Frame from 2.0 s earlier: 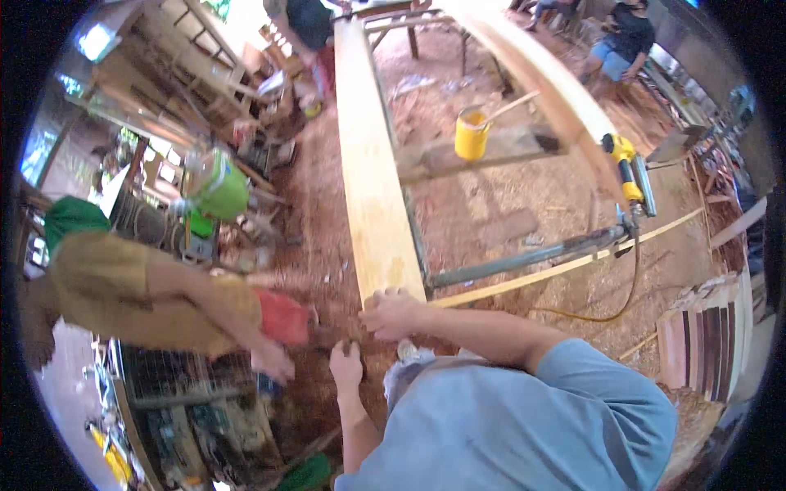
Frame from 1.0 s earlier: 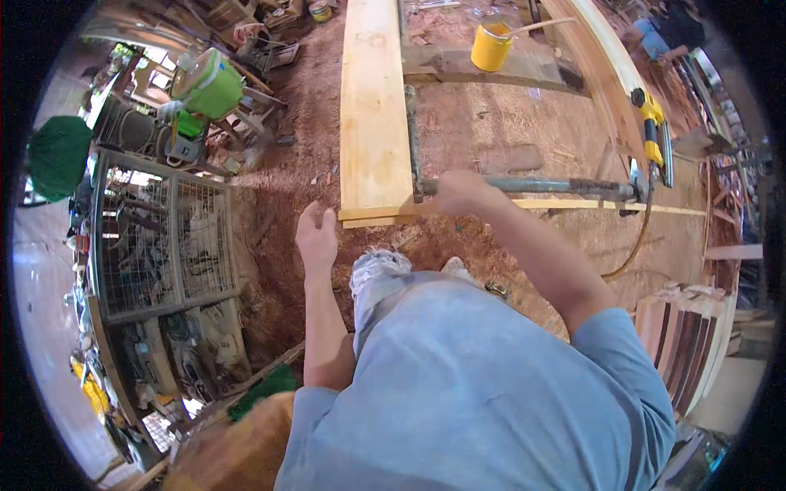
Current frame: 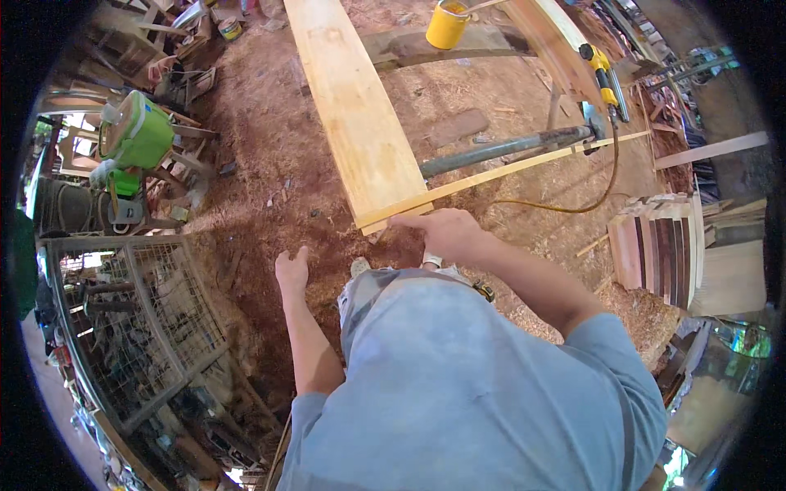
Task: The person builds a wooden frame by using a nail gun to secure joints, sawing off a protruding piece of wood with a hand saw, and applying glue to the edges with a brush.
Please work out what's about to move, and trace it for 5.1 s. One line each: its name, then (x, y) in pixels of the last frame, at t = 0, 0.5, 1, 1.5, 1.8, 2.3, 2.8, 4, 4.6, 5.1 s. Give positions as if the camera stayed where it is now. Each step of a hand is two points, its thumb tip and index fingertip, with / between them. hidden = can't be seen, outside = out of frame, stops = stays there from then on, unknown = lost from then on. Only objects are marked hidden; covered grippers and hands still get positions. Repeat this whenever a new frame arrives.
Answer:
hand saw with dark handle: (592, 120) (592, 120) (592, 120) (592, 120) (592, 120) (599, 135) (628, 236) (510, 285) (514, 309) (499, 278)
long thin wooden strip: (528, 163) (528, 163) (528, 163) (528, 163) (528, 163) (528, 163) (545, 157) stops
left hand: (304, 244)/(285, 248) (381, 204)/(366, 185) (405, 147)/(376, 150) (371, 141)/(357, 136) (381, 155)/(361, 137) (406, 163)/(382, 133) (473, 183)/(449, 186) (391, 169)/(368, 164) (394, 161)/(364, 153) (391, 160)/(363, 151)
right hand: (434, 236)/(397, 220) (506, 220)/(506, 210) (621, 201)/(616, 200) (590, 167)/(585, 169) (585, 157)/(579, 157) (589, 153)/(587, 154) (609, 251)/(604, 250) (505, 328)/(519, 294) (486, 345)/(503, 309) (479, 321)/(491, 287)

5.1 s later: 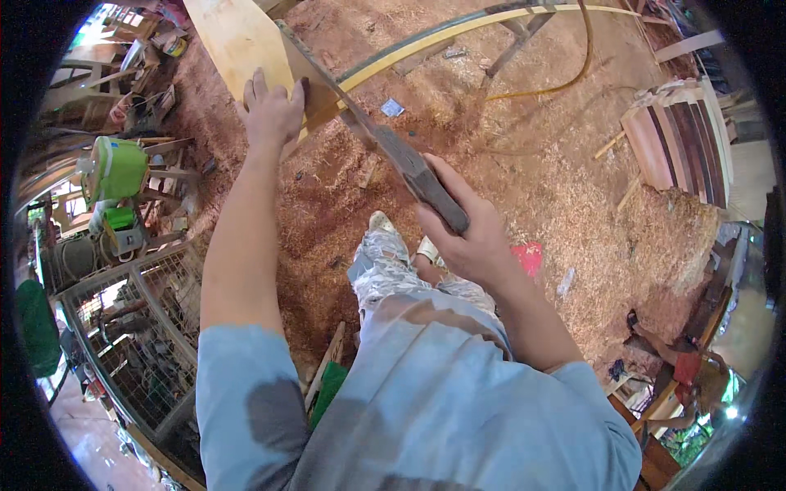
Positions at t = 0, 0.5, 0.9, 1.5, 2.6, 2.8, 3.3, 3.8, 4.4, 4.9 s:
hand saw with dark handle: (372, 130) (344, 103) (415, 199) (426, 203) (388, 119) (477, 198) (508, 253) (538, 293) (530, 337) (579, 273)
long thin wooden strip: (479, 22) (479, 22) (479, 22) (479, 22) (486, 58) (479, 60) (487, 51) (512, 79) (469, 60) (435, 26)
left hand: (301, 81)/(279, 87) (300, 84)/(278, 87) (302, 82)/(281, 85) (292, 84)/(281, 87) (355, 93)/(364, 79) (354, 94)/(360, 80) (373, 75)/(369, 72) (430, 120)/(423, 117) (355, 191)/(353, 190) (275, 184)/(275, 179)
right hand: (432, 227)/(440, 176) (407, 190)/(411, 144) (471, 285)/(480, 230) (470, 278)/(476, 229) (419, 220)/(422, 164) (474, 299)/(481, 237) (513, 304)/(521, 270) (527, 322)/(535, 315) (527, 352)/(525, 354) (578, 291)/(572, 295)

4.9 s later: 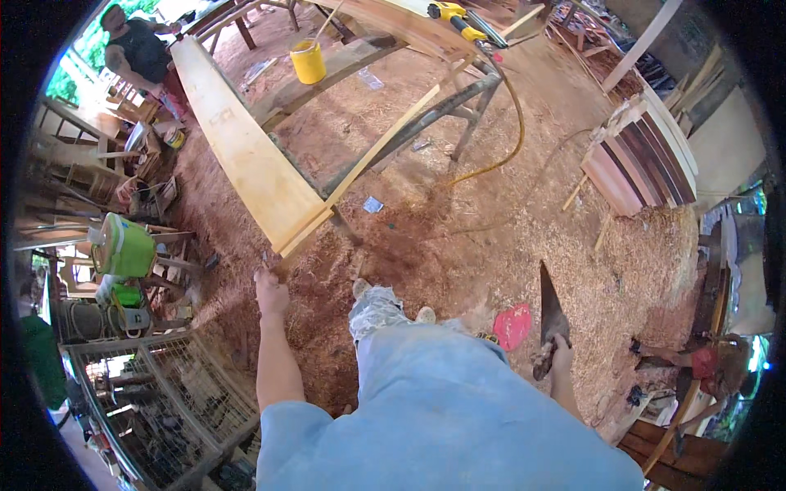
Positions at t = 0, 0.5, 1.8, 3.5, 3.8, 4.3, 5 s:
hand saw with dark handle: (551, 314) (598, 214) (387, 89) stops
long thin wooden strip: (399, 125) (390, 131) (361, 155) stops
left hand: (279, 277)/(279, 273) (239, 266)/(233, 254) (286, 184)/(270, 207) (272, 258)/(269, 257) (283, 296)/(284, 296) stops
right hand: (558, 331)/(554, 336) (604, 290)/(585, 284) (421, 110)/(413, 114) (322, 215)/(292, 225) (298, 235)/(278, 253) (307, 216)/(295, 236) (351, 187)/(357, 184)

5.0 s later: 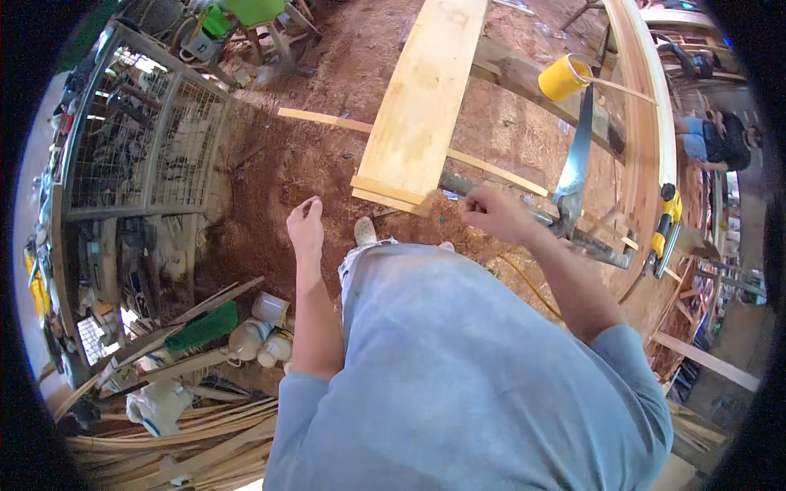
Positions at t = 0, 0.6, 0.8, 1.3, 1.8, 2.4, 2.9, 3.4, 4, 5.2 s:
wide curved pale plank: (430, 74) (430, 74) (430, 74) (430, 74) (430, 74) (430, 74) (455, 47) (365, 163) (367, 165) (450, 148)
left hand: (318, 199)/(317, 197) (325, 192)/(323, 189) (335, 182)/(329, 179) (454, 178)/(430, 153) (430, 157)/(377, 129) (439, 160)/(400, 131) (429, 205)/(389, 174) (340, 327)/(316, 297) (285, 303)/(284, 315) (281, 230)/(294, 244)
right hand: (465, 216)/(471, 214) (414, 233)/(394, 202) (453, 245)/(448, 217) (504, 237)/(501, 241) (504, 269)/(501, 266) (437, 299)/(438, 290) (463, 322)/(467, 312) (442, 331)/(448, 332) (404, 185)/(408, 174) (593, 27)/(592, 15)

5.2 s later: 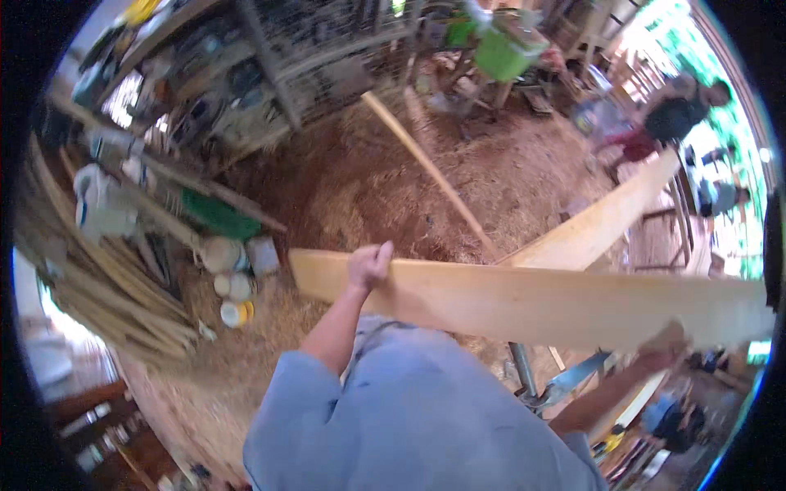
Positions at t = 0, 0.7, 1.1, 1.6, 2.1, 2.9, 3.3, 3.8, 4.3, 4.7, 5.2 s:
wide curved pale plank: (540, 307) (536, 459) outside (528, 349) (547, 293) (548, 301) (547, 301) (579, 267) (590, 245) (598, 233) (584, 246)
left hand: (390, 241)/(383, 258) (341, 120)/(349, 127) (485, 86)/(482, 86) (574, 328)/(560, 310) (546, 275)/(546, 258) (568, 281)/(566, 266) (568, 281)/(564, 267) (592, 258)/(597, 244) (571, 263)/(575, 254) (548, 277)/(544, 265) (564, 255)/(562, 242)

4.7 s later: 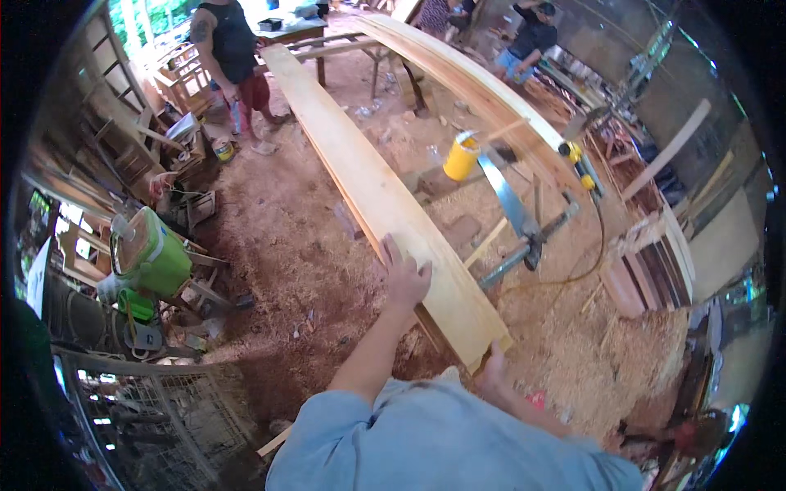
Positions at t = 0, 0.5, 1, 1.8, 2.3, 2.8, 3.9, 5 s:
wide curved pale plank: (381, 203) (388, 211) (410, 214) (406, 204) stops
wooden glue brush stick: (501, 131) (501, 131) (501, 131) (495, 133) (467, 142) (470, 140) (505, 164) (500, 348)
left hand: (428, 263)/(412, 264) (397, 234)/(380, 231) (455, 328)/(433, 322) (428, 345)/(419, 361) (433, 361)/(437, 370) (427, 363)/(422, 372) (476, 343)/(467, 346) (395, 358)/(381, 353)
right hand: (496, 333)/(483, 328) (468, 329)/(461, 330) (528, 319)/(529, 329) (505, 135)/(504, 131) (488, 128)/(483, 125) (494, 129)/(491, 129) (533, 188)/(526, 180) (514, 366)/(506, 358)

